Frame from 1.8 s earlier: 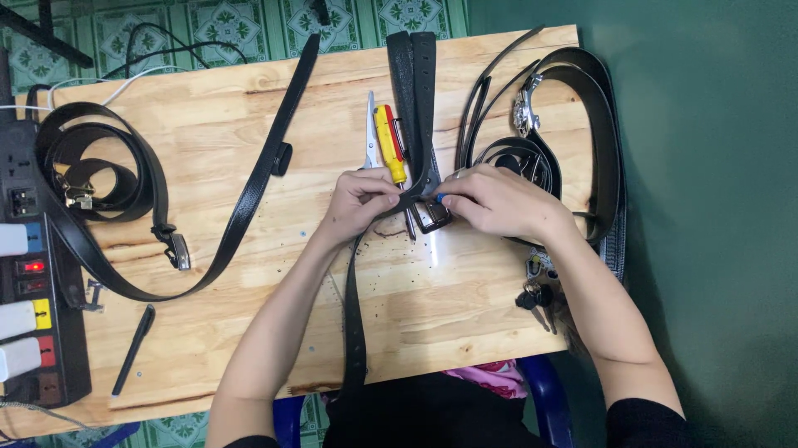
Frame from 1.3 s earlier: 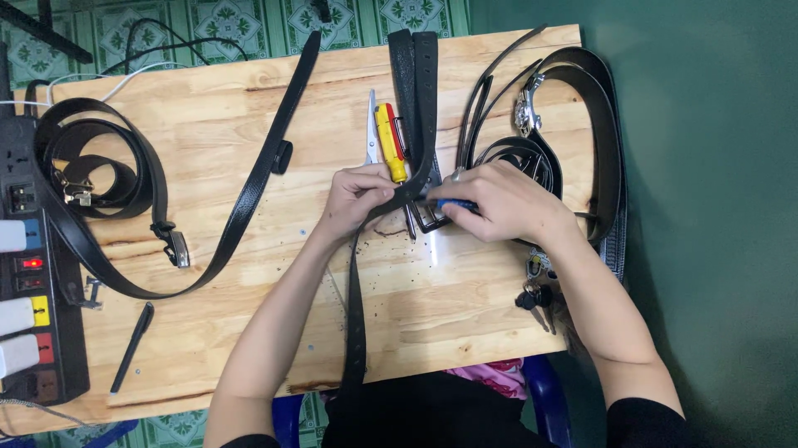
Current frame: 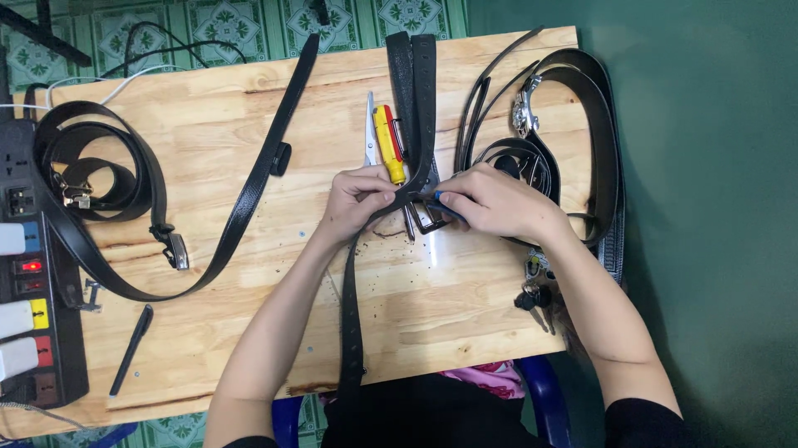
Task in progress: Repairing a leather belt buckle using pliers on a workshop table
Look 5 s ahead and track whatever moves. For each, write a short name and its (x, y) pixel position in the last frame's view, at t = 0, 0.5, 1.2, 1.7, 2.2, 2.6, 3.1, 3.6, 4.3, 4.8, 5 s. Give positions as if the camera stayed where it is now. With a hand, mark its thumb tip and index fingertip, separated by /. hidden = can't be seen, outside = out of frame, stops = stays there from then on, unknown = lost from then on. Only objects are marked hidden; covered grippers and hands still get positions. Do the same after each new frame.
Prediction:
blue-handled pliers: (441, 199) (442, 198) (442, 198) (441, 198) (441, 200) (446, 208) (444, 208) (443, 208) (442, 213) stops
right hand: (442, 199)/(452, 222) (440, 196)/(457, 213) (445, 197)/(451, 218) (443, 194)/(449, 217) (443, 193)/(456, 216) (443, 201)/(461, 228) (442, 199)/(446, 228) (443, 198)/(442, 227) (441, 200)/(422, 220) (444, 197)/(429, 223) (442, 198)/(429, 224)

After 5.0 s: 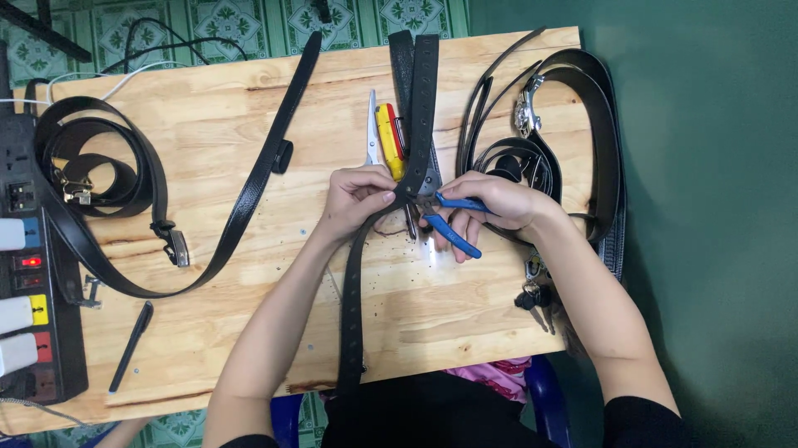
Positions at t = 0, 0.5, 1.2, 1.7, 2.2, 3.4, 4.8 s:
left hand: (396, 191)/(401, 189) (394, 188)/(401, 188) (385, 181)/(394, 188) (386, 183)/(398, 189) (386, 182)/(394, 188) (384, 180)/(396, 191) (389, 185)/(399, 192)

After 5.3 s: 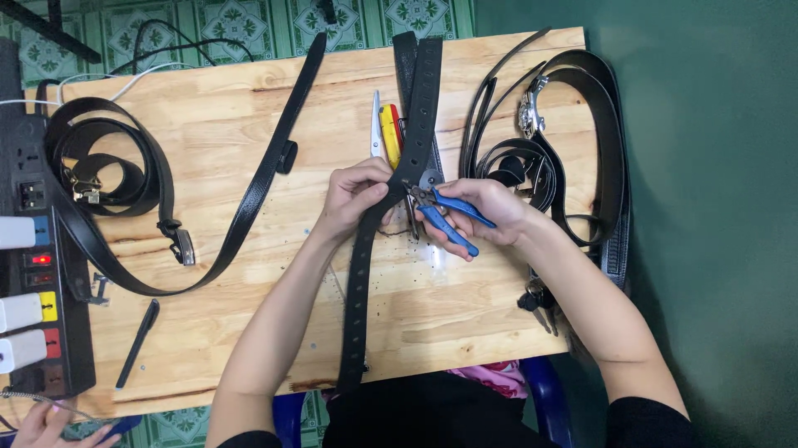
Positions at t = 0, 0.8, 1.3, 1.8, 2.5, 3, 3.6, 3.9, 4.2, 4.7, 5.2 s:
black leather belt with punched holes: (404, 183) (407, 181) (403, 180) (402, 180) (405, 184) (407, 184) (411, 186) (411, 187) (412, 189) (419, 191) (421, 199)
blue-handled pliers: (441, 212) (441, 213) (449, 210) (455, 209) (449, 211) (446, 211) (450, 212) (449, 213) (452, 214) (461, 223) (468, 195)
left hand: (386, 183)/(395, 189) (391, 182)/(399, 186) (383, 178)/(394, 184) (386, 186)/(398, 170) (391, 187)/(397, 192) (396, 191)/(399, 188) (401, 195)/(402, 181) (405, 196)/(404, 181) (407, 202)/(406, 184) (410, 197)/(411, 191) (418, 214)/(412, 173)
right hand: (440, 191)/(423, 216) (443, 191)/(421, 219) (455, 189)/(434, 215) (456, 185)/(443, 213) (452, 192)/(429, 214) (451, 194)/(423, 214) (455, 197)/(423, 216) (453, 199)/(429, 221) (454, 197)/(429, 218) (467, 210)/(440, 226) (474, 171)/(449, 197)

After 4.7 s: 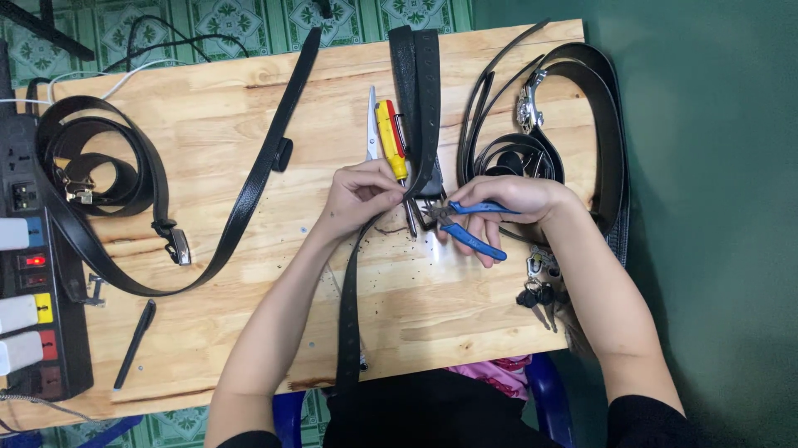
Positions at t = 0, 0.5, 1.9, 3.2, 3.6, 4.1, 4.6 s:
black leather belt with punched holes: (415, 188) (418, 196) (419, 180) (409, 183) (405, 176) (400, 174) (398, 172)
blue-handled pliers: (459, 220) (465, 191) (455, 185) (477, 171) (487, 149) (461, 165) (445, 163)
left hand: (407, 194)/(407, 188) (414, 212)/(408, 170) (421, 204)/(417, 178) (412, 190)/(409, 168) (405, 183)/(404, 163) (396, 177)/(398, 159) (395, 176)/(394, 155)
right hand: (464, 206)/(437, 223) (471, 167)/(446, 194) (466, 171)/(439, 187) (455, 190)/(463, 169) (474, 152)/(468, 96) (448, 175)/(451, 132) (437, 169)/(443, 163)

